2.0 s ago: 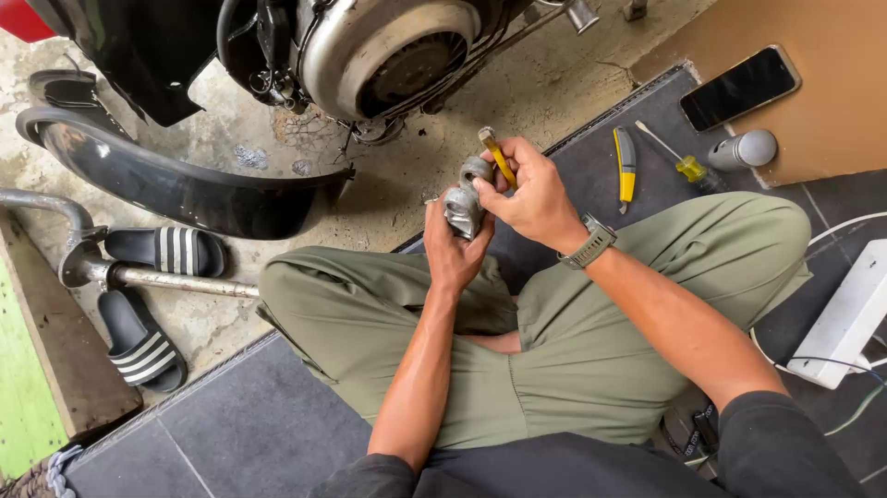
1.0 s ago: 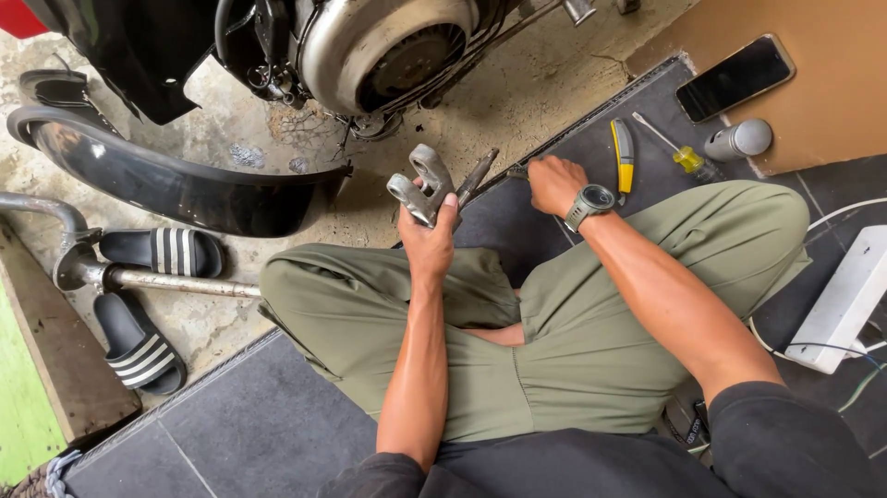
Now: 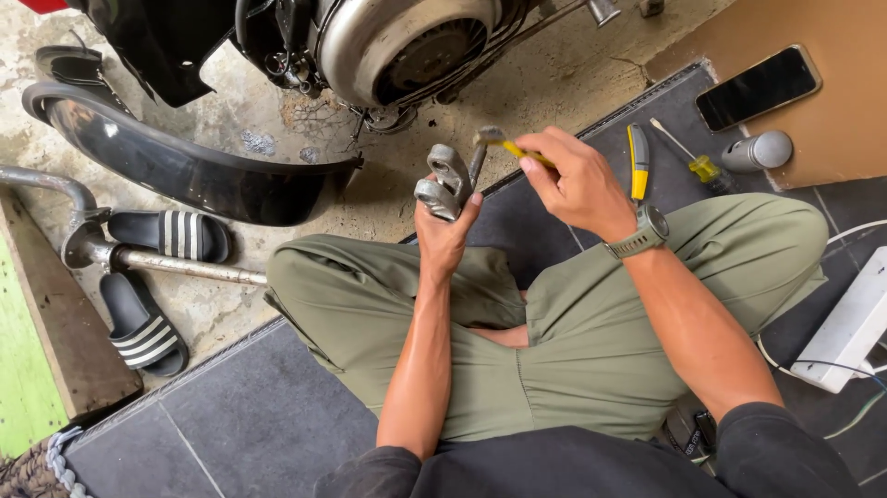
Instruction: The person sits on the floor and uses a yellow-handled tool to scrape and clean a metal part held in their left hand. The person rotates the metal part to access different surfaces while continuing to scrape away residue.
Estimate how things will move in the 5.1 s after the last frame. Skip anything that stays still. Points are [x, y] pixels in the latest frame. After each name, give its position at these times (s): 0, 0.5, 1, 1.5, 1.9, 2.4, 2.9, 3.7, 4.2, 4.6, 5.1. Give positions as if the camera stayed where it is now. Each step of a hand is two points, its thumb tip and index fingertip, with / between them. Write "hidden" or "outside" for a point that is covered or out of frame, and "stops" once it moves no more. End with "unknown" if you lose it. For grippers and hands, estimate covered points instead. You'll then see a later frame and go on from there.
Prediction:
forked metal part with shaft: [450, 188] [446, 188] [446, 188] [444, 188] [439, 187] [459, 199] [456, 189] [460, 184] [462, 184] stops
yellow-handled wire brush: [524, 154] [516, 177] [503, 194] [476, 198] [479, 199] [490, 177] [511, 168] [486, 207] [488, 207] [491, 197] [493, 192]
left hand: [483, 197]/[454, 172] [483, 201]/[447, 174] [474, 199]/[438, 173] [471, 195]/[435, 172] [471, 196]/[436, 170] [486, 204]/[466, 185] [488, 198]/[453, 177] [480, 190]/[452, 199] stops
right hand: [528, 158]/[514, 147] [529, 181]/[521, 172] [517, 199]/[524, 207] [495, 203]/[497, 212] [498, 203]/[500, 212] [506, 185]/[505, 183] [526, 171]/[529, 173] [485, 214]/[484, 207] [481, 216]/[482, 204] [483, 209]/[483, 197] [481, 202]/[485, 192]

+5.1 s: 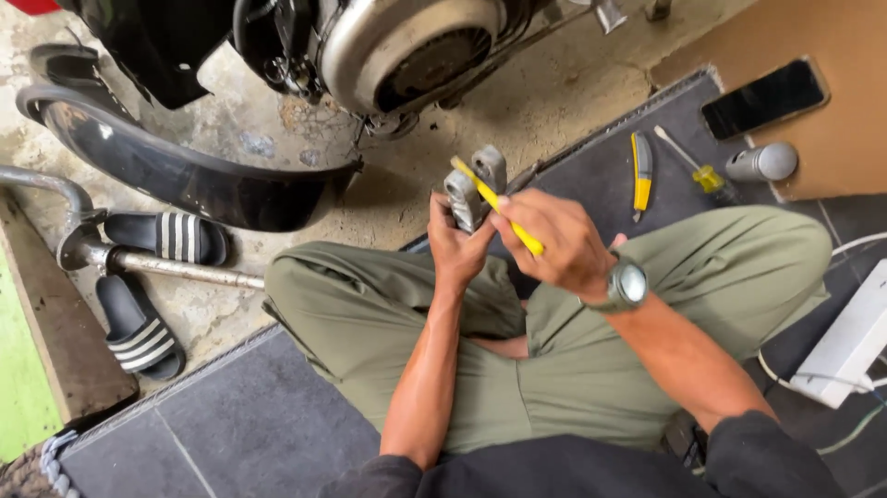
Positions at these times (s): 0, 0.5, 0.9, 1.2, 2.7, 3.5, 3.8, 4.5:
yellow-handled wire brush: [500, 209] [537, 187] [497, 211] [498, 220] [498, 206] [535, 193] [487, 202] [499, 189]
right hand: [488, 218]/[493, 208] [542, 202]/[537, 189] [493, 223]/[490, 211] [497, 235]/[494, 223] [490, 217]/[489, 208] [531, 198]/[530, 189] [482, 211]/[478, 204] [495, 200]/[494, 192]

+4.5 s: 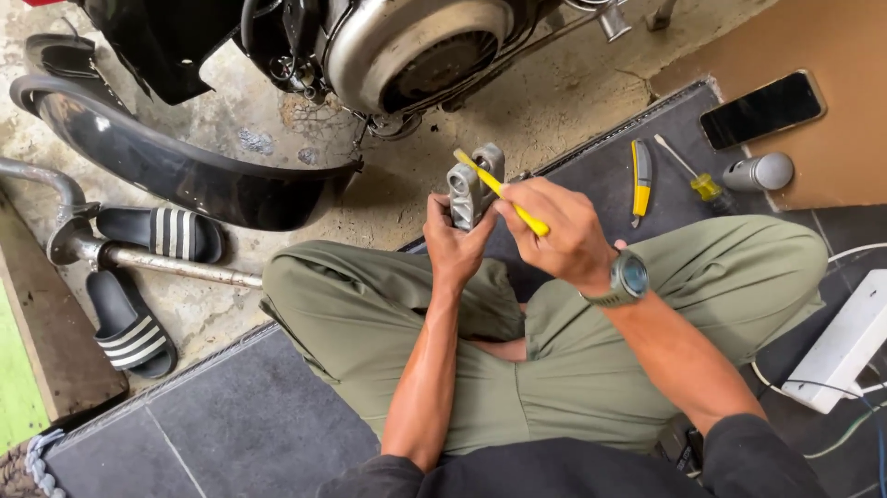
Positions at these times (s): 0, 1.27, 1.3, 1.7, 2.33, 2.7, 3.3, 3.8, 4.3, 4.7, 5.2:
forked metal part with shaft: [473, 192] [463, 206] [463, 206] [461, 202] [466, 199] [468, 197] [466, 196] [468, 197] [470, 196] [463, 197] [460, 208]
yellow-handled wire brush: [503, 192] [540, 193] [539, 194] [522, 209] [501, 208] [501, 201] [500, 203] [501, 207] [506, 202] [543, 183] [600, 155]
left hand: [494, 204]/[461, 212] [449, 200]/[469, 194] [450, 200]/[469, 193] [446, 199]/[463, 189] [460, 197]/[466, 195] [462, 196]/[464, 188] [461, 196]/[465, 188] [463, 195]/[470, 196] [465, 195]/[467, 190] [453, 192]/[463, 200] [440, 211]/[475, 195]
right hand: [500, 203]/[498, 195] [545, 207]/[541, 192] [545, 208]/[540, 192] [519, 223]/[521, 209] [496, 210]/[501, 209] [499, 196]/[507, 204] [495, 198]/[501, 205] [495, 202]/[500, 207] [502, 197]/[510, 209] [550, 182]/[547, 201] [616, 172]/[628, 163]

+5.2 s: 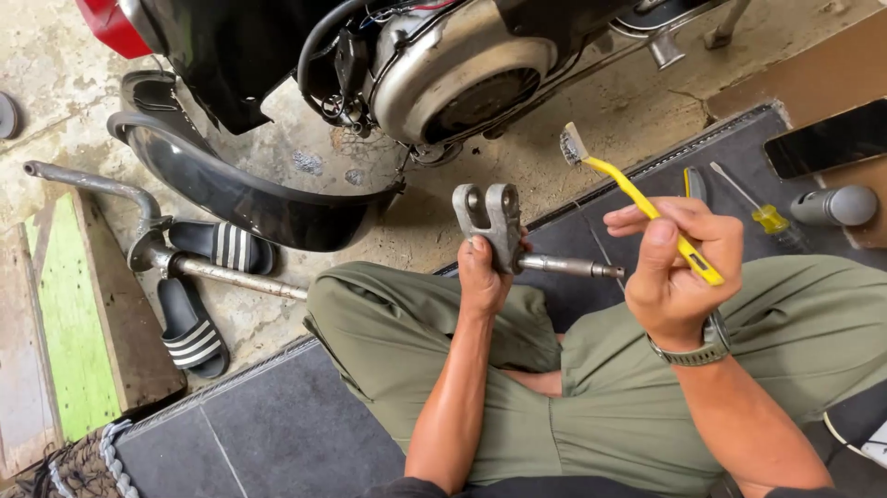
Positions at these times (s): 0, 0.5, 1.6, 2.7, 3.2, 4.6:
forked metal part with shaft: [498, 239] [496, 222] [489, 220] [507, 229] [538, 248] [506, 233]
yellow-handled wire brush: [643, 203] [629, 200] [533, 268] [616, 192] [592, 194] [572, 218]
left hand: [477, 242]/[513, 225] [503, 234]/[488, 217] [511, 239]/[474, 235] [539, 253]/[485, 248] [554, 272]/[515, 252] [548, 252]/[493, 209]
right hand: [660, 223]/[674, 213] [639, 216]/[647, 208] [530, 272]/[528, 273] [608, 220]/[590, 210] [538, 277]/[565, 207] [595, 216]/[574, 216]

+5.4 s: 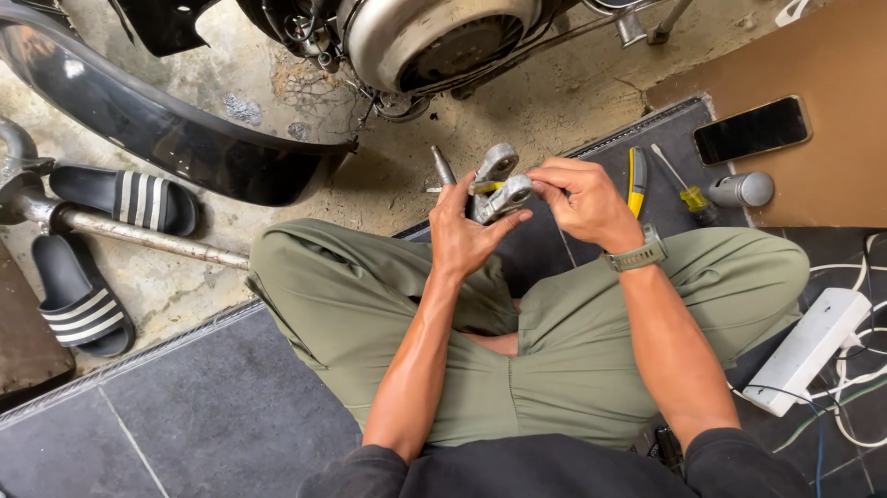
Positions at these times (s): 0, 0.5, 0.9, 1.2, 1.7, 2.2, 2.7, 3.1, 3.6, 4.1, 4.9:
yellow-handled wire brush: [516, 185] [530, 185] [525, 185] [521, 184] [523, 184] [525, 181] [514, 184] [546, 179] [537, 185] stops
left hand: [526, 216]/[482, 171] [534, 223]/[491, 188] [527, 217]/[477, 176] [527, 215]/[481, 175] [526, 212]/[474, 174] [528, 210]/[472, 173] [531, 215]/[484, 178] [524, 214]/[471, 174] stops
right hand: [530, 181]/[518, 183] [544, 180]/[530, 186] [534, 182]/[522, 189] [532, 180]/[520, 186] [533, 179]/[520, 182] [534, 178]/[521, 180] [532, 177]/[516, 186] [560, 176]/[547, 182] [547, 180]/[535, 186] [541, 178]/[529, 184] [541, 176]/[528, 183]

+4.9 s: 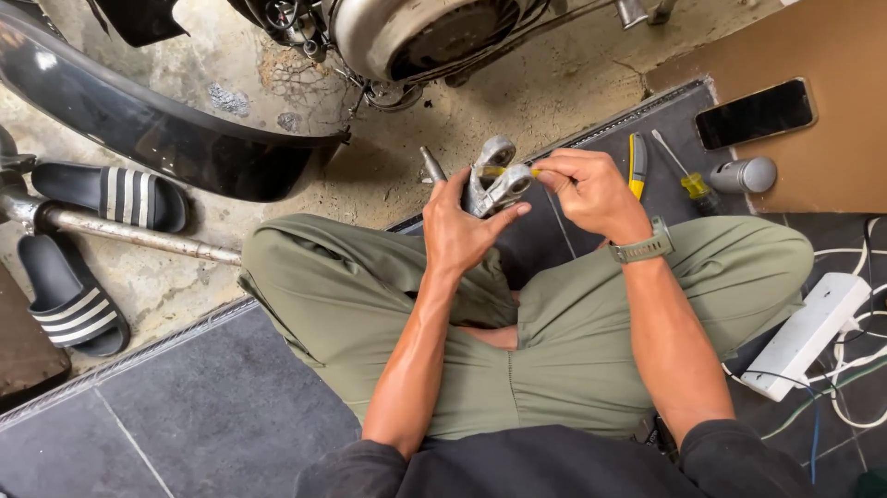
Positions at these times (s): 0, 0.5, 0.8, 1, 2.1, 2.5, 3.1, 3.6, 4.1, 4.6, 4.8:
yellow-handled wire brush: [532, 173] [533, 176] [512, 175] [541, 174] [512, 174] [538, 168] [516, 173] [523, 170] [513, 172] [509, 172] [526, 170]

